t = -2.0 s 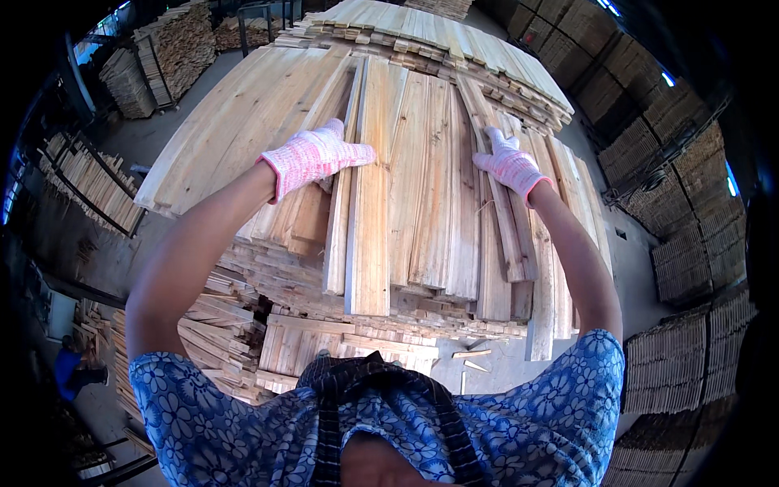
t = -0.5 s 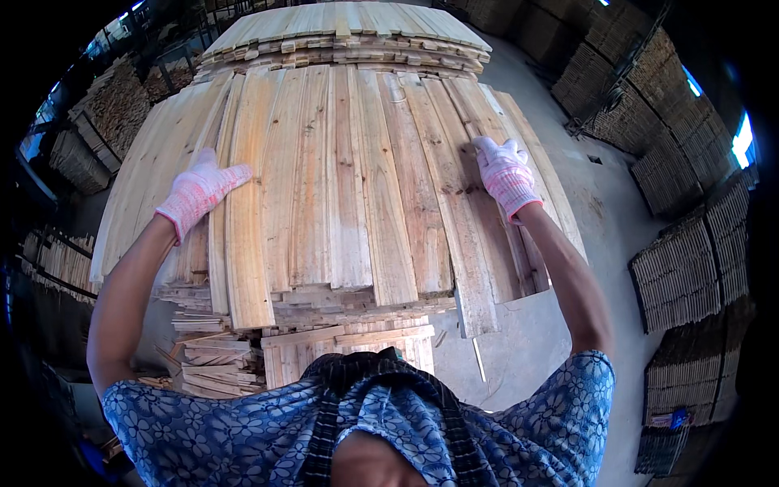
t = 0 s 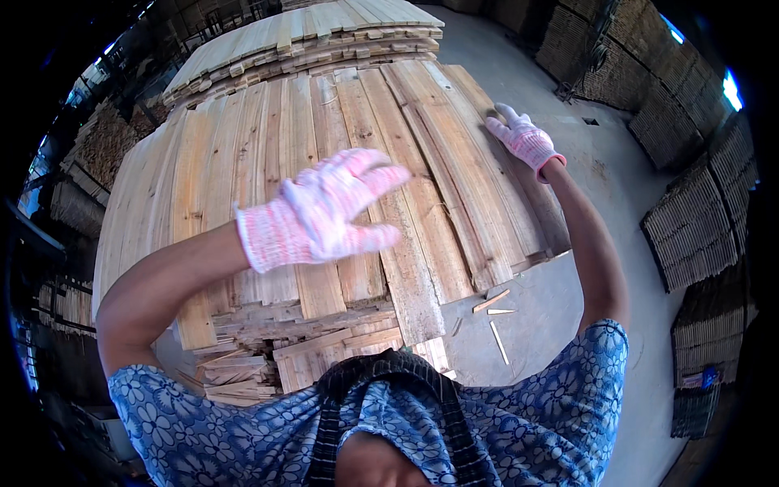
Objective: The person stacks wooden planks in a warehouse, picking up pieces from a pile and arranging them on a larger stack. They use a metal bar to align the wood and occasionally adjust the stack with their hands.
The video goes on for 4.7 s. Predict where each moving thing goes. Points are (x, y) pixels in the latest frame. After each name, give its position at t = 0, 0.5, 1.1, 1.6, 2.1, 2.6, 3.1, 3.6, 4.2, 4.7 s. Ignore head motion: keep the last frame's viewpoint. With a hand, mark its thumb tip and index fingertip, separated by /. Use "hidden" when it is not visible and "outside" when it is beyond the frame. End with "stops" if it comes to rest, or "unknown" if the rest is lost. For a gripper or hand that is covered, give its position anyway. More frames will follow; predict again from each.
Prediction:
bundle of pale wooden planks: (190, 201) (190, 201) (190, 201) (190, 201) (190, 201) (190, 201) (190, 201) (190, 201) (190, 201) (180, 239)
narrow reddish wooden plank: (453, 177) (454, 179) (452, 182) (451, 185) (449, 181) (436, 175) (436, 168) (438, 162) (416, 180) (416, 180)
tan wooden plank: (502, 140) (494, 146) (490, 147) (512, 156) (514, 150) (493, 142) (488, 138) (493, 134) (484, 149) (484, 149)
left hand: (388, 237)/(396, 173) (454, 262)/(486, 194) unknown
right hand: (489, 121)/(499, 107) (470, 119)/(481, 105) (463, 125)/(483, 110) (497, 266)/(494, 237) (520, 251)/(515, 218) (506, 173)/(518, 152) (512, 177)/(522, 152) (517, 168)/(521, 148) (507, 169)/(508, 147) (486, 138)/(496, 120)

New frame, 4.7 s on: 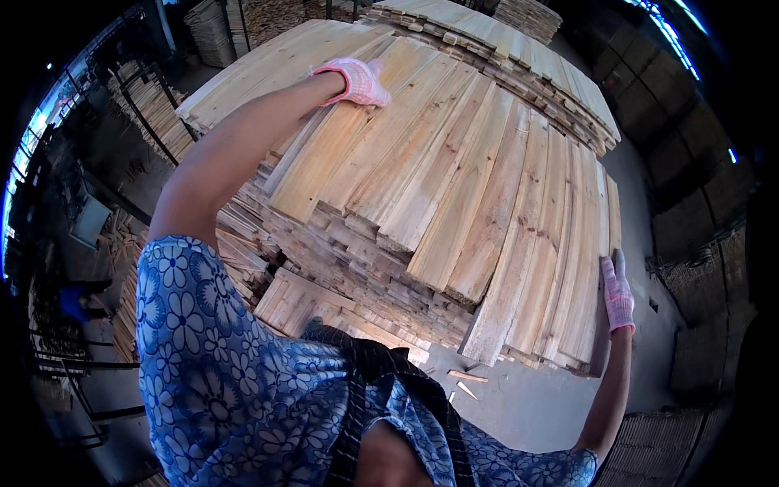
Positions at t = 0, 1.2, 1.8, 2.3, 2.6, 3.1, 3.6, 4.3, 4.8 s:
bundle of pale wooden planks: (344, 119) (416, 339) (465, 361) (483, 330) (461, 323) (454, 323) (476, 350) (186, 224) (249, 189)
left hand: (380, 102)/(372, 74) (421, 357)/(452, 369) (467, 376)/(496, 389) (503, 354)/(537, 365) (494, 355)/(523, 358) (502, 362)/(504, 341) (500, 373)/(527, 370) (264, 207)/(194, 186) (220, 148)/(206, 153)
right hand: (607, 260)/(619, 252) (594, 254)/(609, 242) (596, 259)/(611, 249) (616, 208)/(622, 197) (580, 146)/(588, 134) (580, 146)/(588, 138) (616, 251)/(614, 255) (628, 254)/(616, 249) (629, 260)/(630, 255)

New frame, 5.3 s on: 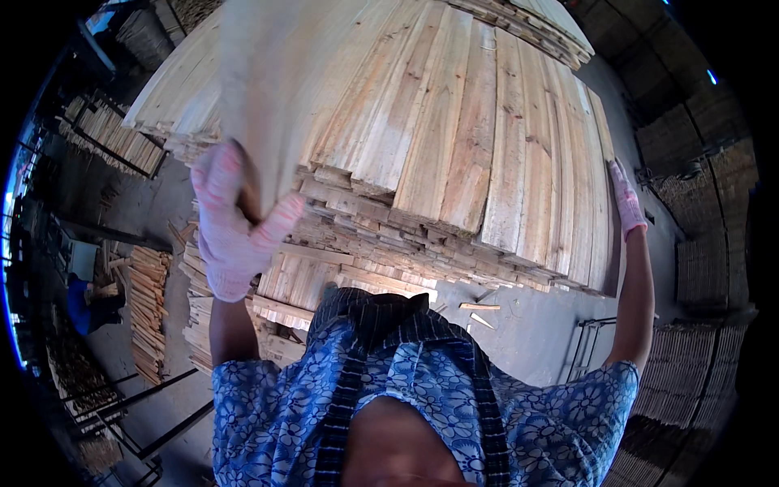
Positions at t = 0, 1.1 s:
bundle of pale wooden planks: (265, 116) (324, 123)
left hand: (292, 199)/(244, 145) (372, 94)/(363, 50)
right hand: (613, 165)/(613, 158) (427, 284)/(425, 274)

